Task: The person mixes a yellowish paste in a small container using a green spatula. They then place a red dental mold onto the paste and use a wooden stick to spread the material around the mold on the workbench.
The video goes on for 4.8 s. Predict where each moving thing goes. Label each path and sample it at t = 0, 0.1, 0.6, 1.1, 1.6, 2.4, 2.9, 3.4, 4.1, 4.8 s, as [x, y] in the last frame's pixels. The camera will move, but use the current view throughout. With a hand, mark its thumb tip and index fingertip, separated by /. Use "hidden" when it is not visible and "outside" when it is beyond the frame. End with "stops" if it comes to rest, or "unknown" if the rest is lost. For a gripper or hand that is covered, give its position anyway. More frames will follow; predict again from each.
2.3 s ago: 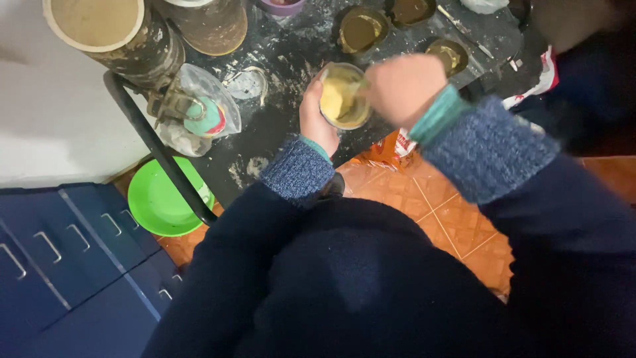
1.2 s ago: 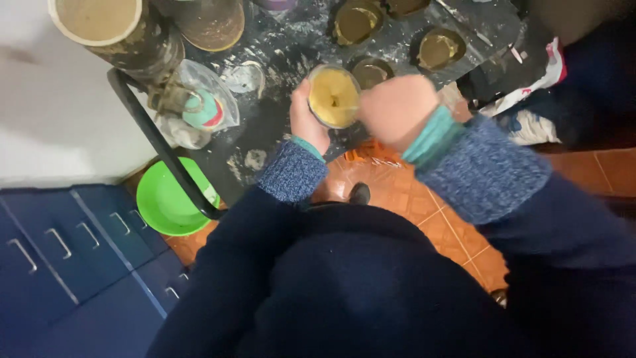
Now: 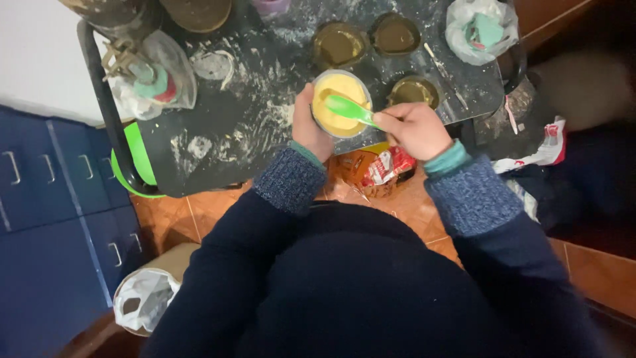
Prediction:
clear plastic mixing cup: [341, 103] [332, 100] [347, 115] [349, 106] [339, 79] [312, 67] [274, 77] [281, 88] [301, 82] [268, 76]
green spatula: [354, 111] [371, 118] [327, 85] [342, 69] [345, 68] [325, 99] [354, 92] [349, 102] [310, 112] [344, 104]
left hand: [305, 88]/[332, 82] [298, 83]/[324, 75] [320, 72]/[352, 81] [328, 78]/[341, 75] [312, 62]/[327, 48] [276, 55]/[296, 44] [235, 68]/[269, 59] [239, 74]/[270, 66] [267, 73]/[283, 51] [222, 75]/[257, 63]
right hand: [381, 120]/[381, 128] [391, 121]/[391, 134] [358, 77]/[343, 63] [371, 67]/[350, 47] [358, 75]/[370, 74] [338, 110]/[338, 113] [367, 101]/[367, 94] [364, 114]/[364, 101] [320, 124]/[319, 123] [360, 117]/[356, 103]

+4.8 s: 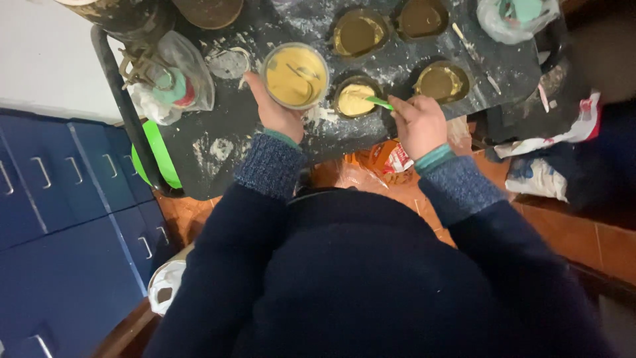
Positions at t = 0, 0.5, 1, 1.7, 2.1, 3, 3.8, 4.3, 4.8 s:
clear plastic mixing cup: [295, 77] [340, 93] [349, 91] [346, 78] [308, 74] [290, 82] [326, 87] [340, 93] [346, 87]
green spatula: [377, 101] [353, 90] [365, 84] [347, 114] [386, 97] [376, 100] [365, 99] [377, 91] [369, 70]
left hand: [250, 80]/[283, 62] [303, 68]/[333, 57] [327, 76]/[342, 52] [319, 69]/[330, 44] [267, 63]/[293, 44] [248, 80]/[279, 63] [291, 67]/[316, 61] [310, 56]/[337, 58] [330, 92]/[337, 44]
right hand: [394, 114]/[390, 99] [374, 102]/[369, 85] [387, 92]/[380, 77] [355, 132]/[349, 124] [399, 112]/[394, 96] [397, 113]/[390, 98] [392, 110]/[390, 92] [401, 98]/[396, 78] [402, 79]/[394, 55]

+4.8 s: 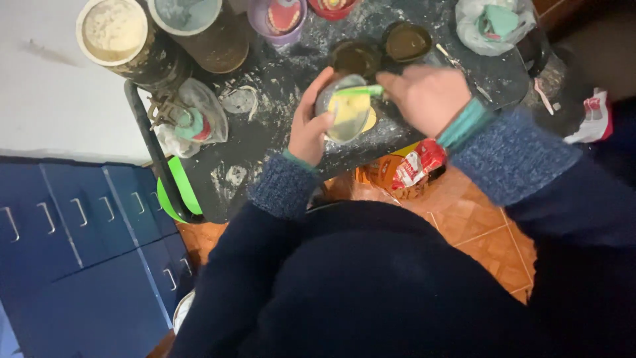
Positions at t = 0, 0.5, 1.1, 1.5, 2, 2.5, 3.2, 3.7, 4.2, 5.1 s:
clear plastic mixing cup: [344, 108] [351, 97] [347, 96] [342, 95] [337, 92] [335, 91] [338, 83] [325, 93] [275, 108] [320, 108]
green spatula: [362, 91] [367, 76] [360, 88] [336, 119] [333, 115] [333, 109] [364, 78] [337, 129] [369, 121] [350, 110]
left hand: [330, 114]/[331, 74] [340, 83]/[347, 61] [320, 84]/[341, 59] [315, 83]/[330, 57] [317, 78]/[324, 59] [317, 79]/[321, 58] [333, 79]/[331, 57] [286, 92]/[307, 68] [238, 105]/[254, 91] [323, 107]/[309, 84]
right hand: [393, 93]/[382, 74] [405, 85]/[392, 66] [386, 124]/[370, 99] [368, 142]/[355, 115] [368, 132]/[354, 109] [369, 127]/[353, 106] [394, 93]/[382, 70] [349, 144]/[335, 144] [379, 127]/[371, 116] [364, 127]/[368, 107]

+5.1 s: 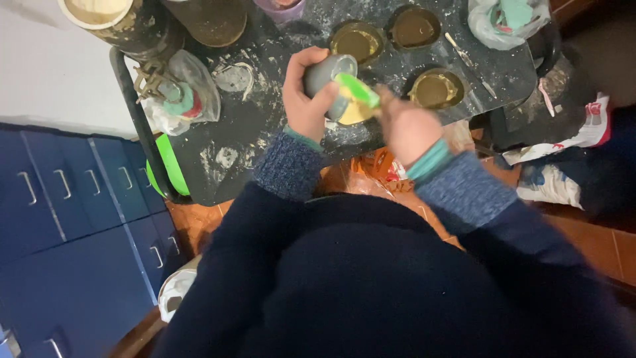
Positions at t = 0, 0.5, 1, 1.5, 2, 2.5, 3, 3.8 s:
clear plastic mixing cup: [329, 85] [312, 74] [296, 91] [304, 102] [271, 117] [270, 87] stops
green spatula: [359, 91] [358, 104] [363, 88] [373, 108] [331, 114] [276, 65] [265, 71] [265, 71]
left hand: [336, 85]/[323, 57] [287, 71]/[291, 52] [258, 77]/[276, 68] [265, 86]/[288, 80] [232, 110]/[243, 98] [252, 101]/[244, 85] [257, 125]/[258, 114] [246, 141]/[252, 133]
right hand: [375, 111]/[381, 90] [374, 134]/[355, 134] [385, 104]/[377, 86] [385, 118]/[375, 102] [341, 126]/[335, 131] [276, 60]/[271, 47] outside outside

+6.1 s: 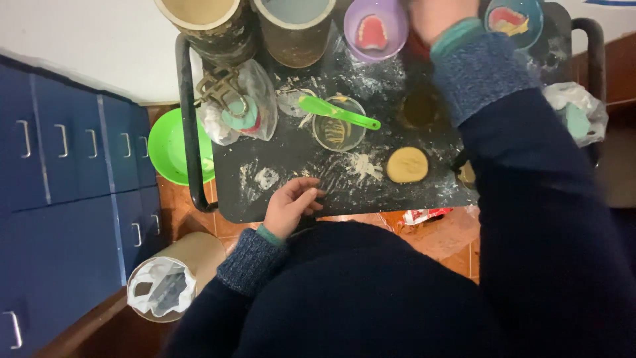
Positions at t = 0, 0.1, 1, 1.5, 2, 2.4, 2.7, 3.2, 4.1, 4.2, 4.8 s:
red dental mold with white teeth: [372, 33] [372, 33] [384, 5] [440, 57] [504, 115] [508, 264] [497, 259] [503, 254] [508, 231] [508, 233] [504, 245]
dark rubber base former: [407, 165] [407, 165] [407, 165] [407, 165] [407, 165] [407, 165] [418, 179] [417, 195] stops
left hand: [312, 191]/[317, 183] [313, 191]/[317, 182] [319, 192]/[324, 183] [321, 194]/[326, 185] [328, 191]/[334, 184] [403, 209]/[407, 171] [418, 206]/[424, 149] [414, 218]/[423, 164] [559, 316]/[535, 301] outside outside

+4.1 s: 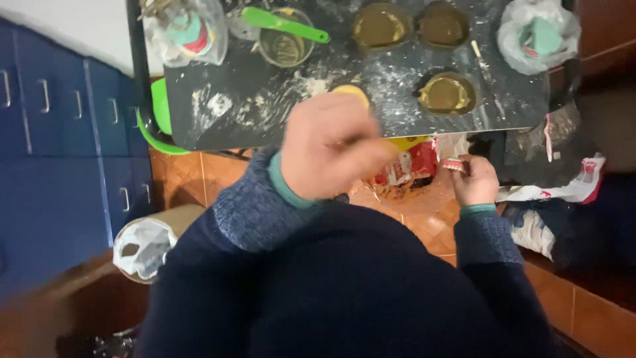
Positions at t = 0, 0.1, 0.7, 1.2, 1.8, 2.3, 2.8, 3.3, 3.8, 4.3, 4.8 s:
red dental mold with white teeth: [454, 165] [453, 167] [447, 178] [441, 187] [433, 182] [444, 180] [450, 182] [369, 114] [332, 110] [333, 112] [335, 119]
left hand: [392, 162]/[370, 150] [455, 237]/[428, 180] [354, 231]/[387, 208] [311, 234]/[341, 213] [320, 253]/[347, 218] [303, 233]/[305, 166] [235, 127]/[211, 79] [287, 152]/[280, 147] [277, 171]/[275, 166] [304, 138]/[303, 124] [314, 148]/[323, 118]
right hand: [452, 169]/[461, 161] [451, 166]/[461, 158] [464, 183]/[470, 180] [448, 198]/[450, 197] [429, 184]/[435, 185] [442, 184]/[449, 184] [441, 182]/[452, 178] [382, 118]/[384, 100] [340, 108]/[337, 95] [363, 112]/[375, 102] [351, 137]/[356, 121]

